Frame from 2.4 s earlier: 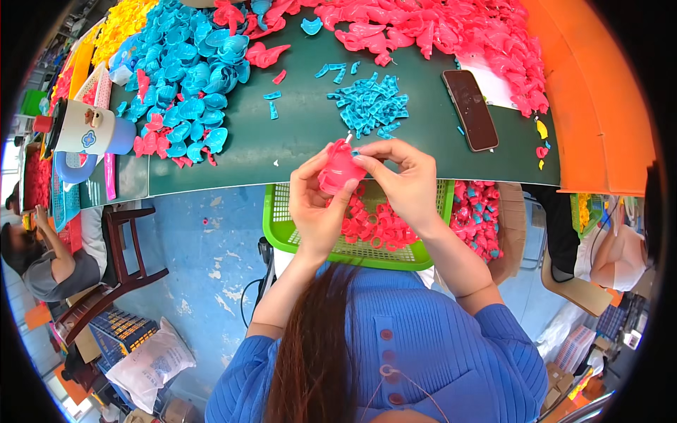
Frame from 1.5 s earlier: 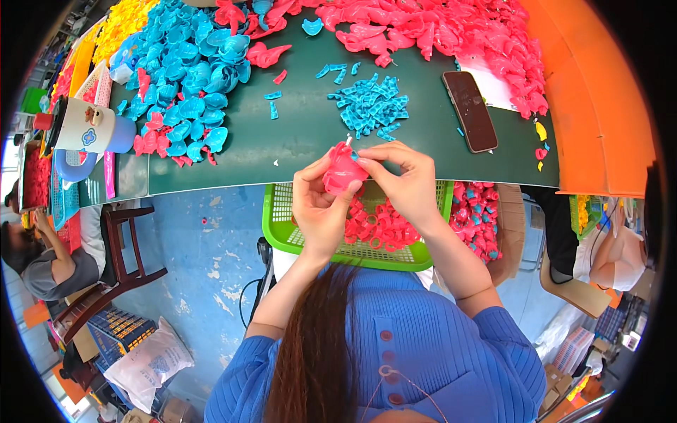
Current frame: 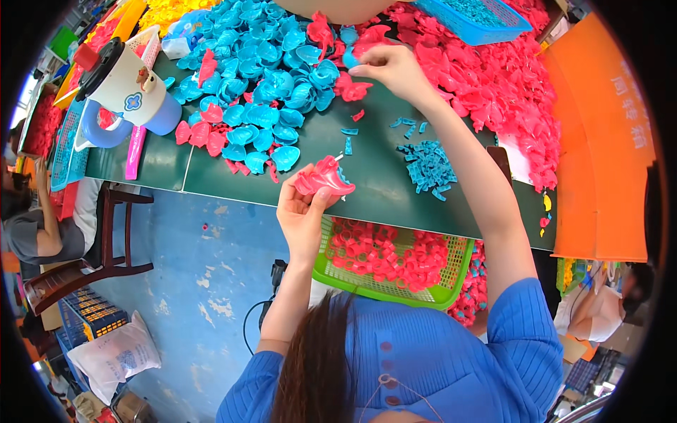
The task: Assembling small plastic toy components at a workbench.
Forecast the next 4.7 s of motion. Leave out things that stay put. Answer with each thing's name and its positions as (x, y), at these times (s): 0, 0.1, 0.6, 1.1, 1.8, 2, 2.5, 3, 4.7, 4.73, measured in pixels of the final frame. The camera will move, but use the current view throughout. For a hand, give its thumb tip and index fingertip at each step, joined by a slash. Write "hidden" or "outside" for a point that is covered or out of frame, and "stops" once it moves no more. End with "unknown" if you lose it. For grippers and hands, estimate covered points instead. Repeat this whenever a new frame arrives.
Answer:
pink toy shell half: (323, 180) (325, 178) (370, 188) (380, 197) (384, 203) (387, 195) (364, 183) (320, 182) (345, 196) (344, 197)
small blue toothed strip: (343, 176) (344, 174) (388, 196) (397, 208) (399, 214) (398, 211) (377, 197) (332, 195) (348, 202) (347, 203)
blue oval plastic shell: (351, 59) (364, 69) (387, 165) (389, 176) (390, 182) (394, 176) (374, 172) (334, 173) hidden hidden
pink toy shell half: (348, 88) (348, 88) (348, 88) (348, 88) (348, 88) (348, 88) (348, 88) (349, 88) (374, 197) (374, 197)
left hand: (325, 188)/(309, 168) (327, 187)/(313, 166) (363, 192)/(359, 173) (368, 192)/(372, 188) (373, 193)/(376, 194) (384, 199)/(381, 176) (378, 206)/(355, 166) (322, 199)/(318, 171) (322, 194)/(349, 185) (321, 194)/(350, 186)
right hand: (357, 72)/(367, 66) (368, 87)/(371, 82) (396, 163)/(398, 158) (402, 177)/(409, 174) (402, 185)/(416, 188) (405, 181)/(413, 183) (389, 180)/(400, 179) (373, 87)/(367, 82) (388, 222)/(371, 179) (388, 223)/(371, 180)

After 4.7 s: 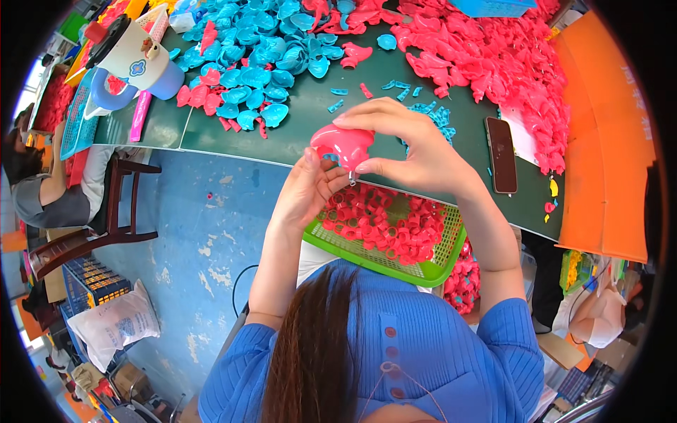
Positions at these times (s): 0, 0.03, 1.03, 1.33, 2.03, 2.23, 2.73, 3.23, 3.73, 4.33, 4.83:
pink toy shell half: (328, 151) (327, 152) (339, 149) (340, 148) (360, 159) (358, 165) (364, 158) (366, 162) (366, 162) (371, 160) (382, 176)
small blue toothed strip: (331, 158) (331, 158) (340, 147) (341, 147) hidden hidden hidden hidden hidden hidden hidden
blue oval plastic shell: hidden hidden hidden hidden (367, 161) (364, 156) (367, 145) (370, 148) (368, 150) (373, 148) (379, 164)
pink toy shell half: (346, 142) (345, 142) (356, 141) (357, 142) (369, 141) (381, 146) (385, 144) (389, 148) (387, 149) (395, 145) (399, 154)
left hand: (302, 147)/(335, 142) (302, 146)/(336, 143) (323, 153)/(341, 134) (360, 174)/(346, 135) (347, 157)/(348, 132) (345, 147)/(357, 137) (382, 183)/(352, 122) (382, 186)/(359, 126) (381, 182)/(352, 127) (391, 183)/(357, 124) (386, 193)/(374, 146)
right hand: (364, 172)/(344, 124) (364, 173)/(343, 126) (367, 168)/(353, 125) (369, 170)/(357, 127) (380, 177)/(368, 128) (388, 191)/(372, 133) (386, 185)/(379, 123) (385, 187)/(382, 129) (380, 189)/(381, 127) (388, 181)/(388, 128) (400, 180)/(398, 150)

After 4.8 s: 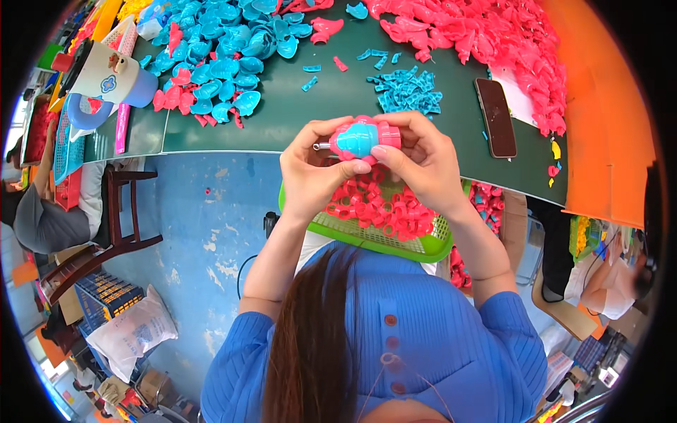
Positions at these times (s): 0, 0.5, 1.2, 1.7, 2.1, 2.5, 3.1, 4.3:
pink toy shell half: (362, 151) (337, 157) (383, 183) (402, 198) (439, 212) hidden hidden hidden
blue oval plastic shell: (358, 140) (332, 147) (380, 173) (402, 187) (440, 203) hidden hidden hidden
pink toy shell half: (366, 126) (339, 138) (390, 164) (412, 181) (448, 201) hidden hidden hidden
pink plastic ring: hidden hidden (422, 177) (427, 197) (458, 213) hidden hidden hidden
pink toy shell half: hidden hidden hidden hidden hidden hidden (527, 118) (436, 145)
left hand: (369, 169)/(350, 121) (341, 169)/(326, 135) (388, 200)/(380, 157) (405, 213)/(404, 169) (434, 228)/(439, 185) (418, 189)/(422, 162) (426, 172)/(429, 151) (428, 142)/(436, 131)
right hand: (381, 153)/(377, 122) (373, 191)/(382, 187) (419, 193)/(417, 167) (429, 211)/(431, 182) (445, 213)/(456, 200) (497, 208)/(501, 217) (523, 138)/(528, 129) (532, 124)/(532, 115)

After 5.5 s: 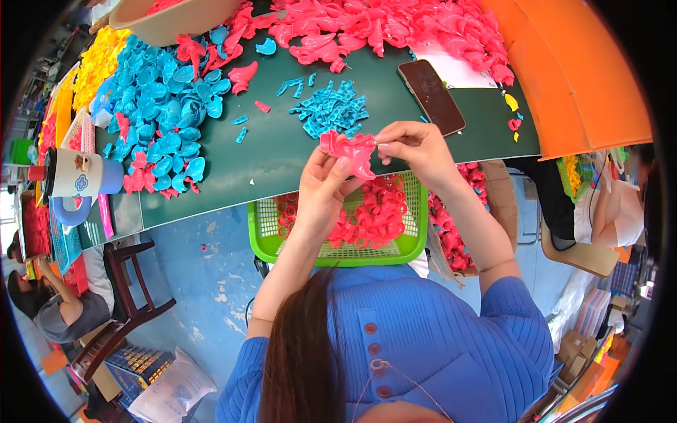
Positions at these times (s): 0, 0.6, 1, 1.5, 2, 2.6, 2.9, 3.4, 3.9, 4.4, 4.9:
pink toy shell half: (350, 151) (314, 162) (308, 162) (312, 162) (308, 163) (241, 174) (223, 177) (220, 171) (221, 176) (247, 163) (252, 167)
small metal pin: (374, 142) (338, 148) (318, 136) (319, 134) (314, 135) (245, 146) (230, 152) (230, 148) (234, 151) hidden hidden
small blue toothed strip: hidden hidden (333, 138) (329, 149) (322, 149) (257, 160) (237, 167) (234, 163) (237, 168) (268, 166) (274, 169)
blue oval plastic shell: (215, 107) (215, 107) (215, 107) (215, 107) (215, 107) (215, 107) (215, 107) (221, 105) (227, 94) (240, 141) (240, 151)
left hand: (344, 159)/(342, 141) (310, 171)/(305, 153) (321, 171)/(296, 156) (330, 172)/(300, 156) (326, 170)/(295, 160) (246, 180)/(234, 171) (224, 184)/(215, 171) (214, 180)/(211, 166) (217, 182)/(213, 168) (242, 171)/(245, 164) (246, 170)/(250, 164)
right hand: (383, 153)/(376, 144) (362, 104)/(362, 96) (351, 138)/(346, 130) (344, 157)/(337, 146) (342, 167)/(329, 155) (261, 125)/(263, 124) (226, 100)/(223, 92) (237, 97)/(234, 92) (238, 88)/(232, 84) (258, 126)/(252, 118) (259, 139)/(259, 137)

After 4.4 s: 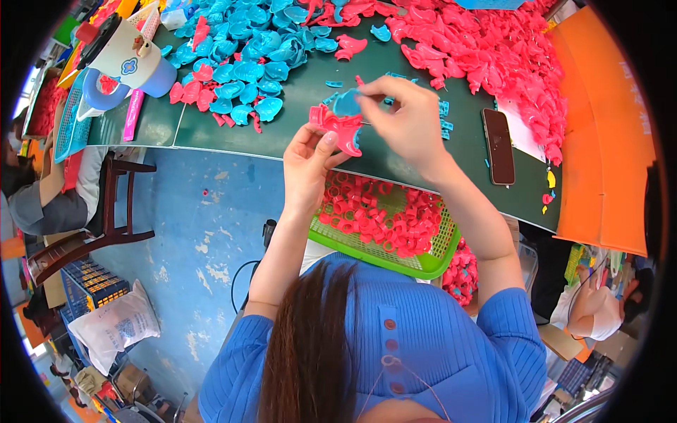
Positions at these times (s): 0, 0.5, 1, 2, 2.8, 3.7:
pink toy shell half: (336, 127) (343, 132) (337, 124) (283, 123) (321, 141) (334, 154)
small metal pin: hidden hidden hidden (310, 130) (336, 165) (350, 174)
small blue toothed strip: (357, 140) (364, 145) (352, 138) (289, 132) (321, 147) (339, 152)
blue oval plastic shell: (347, 103) (346, 112) (344, 109) (301, 111) hidden hidden
pink toy shell half: (350, 47) (350, 47) (350, 47) (349, 127) (352, 135) (355, 145)
left hand: (330, 132)/(331, 127) (338, 132)/(340, 129) (355, 147)/(334, 111) (265, 134)/(288, 120) (281, 128)/(323, 138) (304, 125)/(345, 148)
right hand: (368, 98)/(367, 89) (367, 111)/(370, 109) (360, 116)/(364, 111) (369, 132)/(344, 122) (366, 157)/(356, 104) (362, 179)/(350, 128)

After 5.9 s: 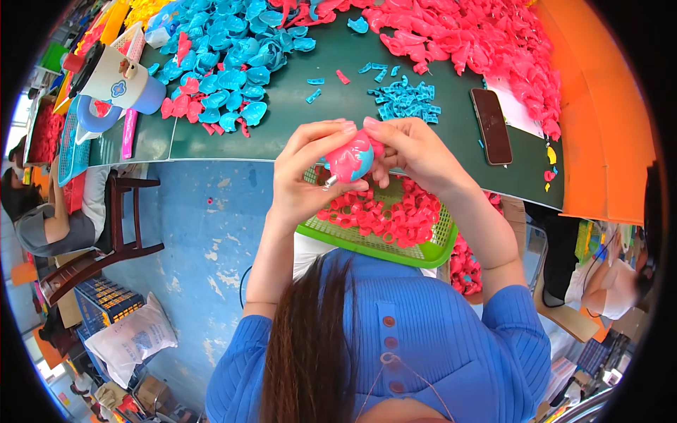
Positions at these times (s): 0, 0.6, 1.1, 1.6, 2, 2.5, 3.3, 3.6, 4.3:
pink toy shell half: (347, 163) (355, 173) (320, 159) (316, 160) (316, 161) (326, 163) (341, 169) (361, 174) (416, 201)
small metal pin: (330, 182) (319, 161) (287, 159) (285, 160) (284, 162) (295, 162) (310, 166) (328, 170) (389, 192)
blue oval plastic shell: (363, 163) (353, 158) (314, 149) (311, 150) (310, 151) (320, 153) (337, 159) (357, 163) (415, 190)
pink toy shell half: (363, 146) (357, 145) (323, 140) (319, 141) (318, 142) (329, 145) (344, 150) (364, 153) (423, 183)
pink plastic ring: hidden hidden hidden hidden hidden (372, 192) (378, 190) (390, 161) (438, 194)
left hand: (364, 191)/(349, 129) (360, 181)/(344, 141) (320, 164)/(306, 141) (318, 162)/(305, 141) (318, 165)/(304, 142) (327, 167)/(315, 144) (343, 174)/(332, 149) (362, 181)/(351, 151) (417, 210)/(411, 181)
right hand: (372, 129)/(360, 152) (375, 172)/(371, 141) (353, 196)/(355, 187) (360, 197)/(363, 188) (365, 200)/(360, 189) (369, 201)/(370, 194) (382, 202)/(376, 181) (390, 169)/(389, 149) (433, 196)/(427, 178)

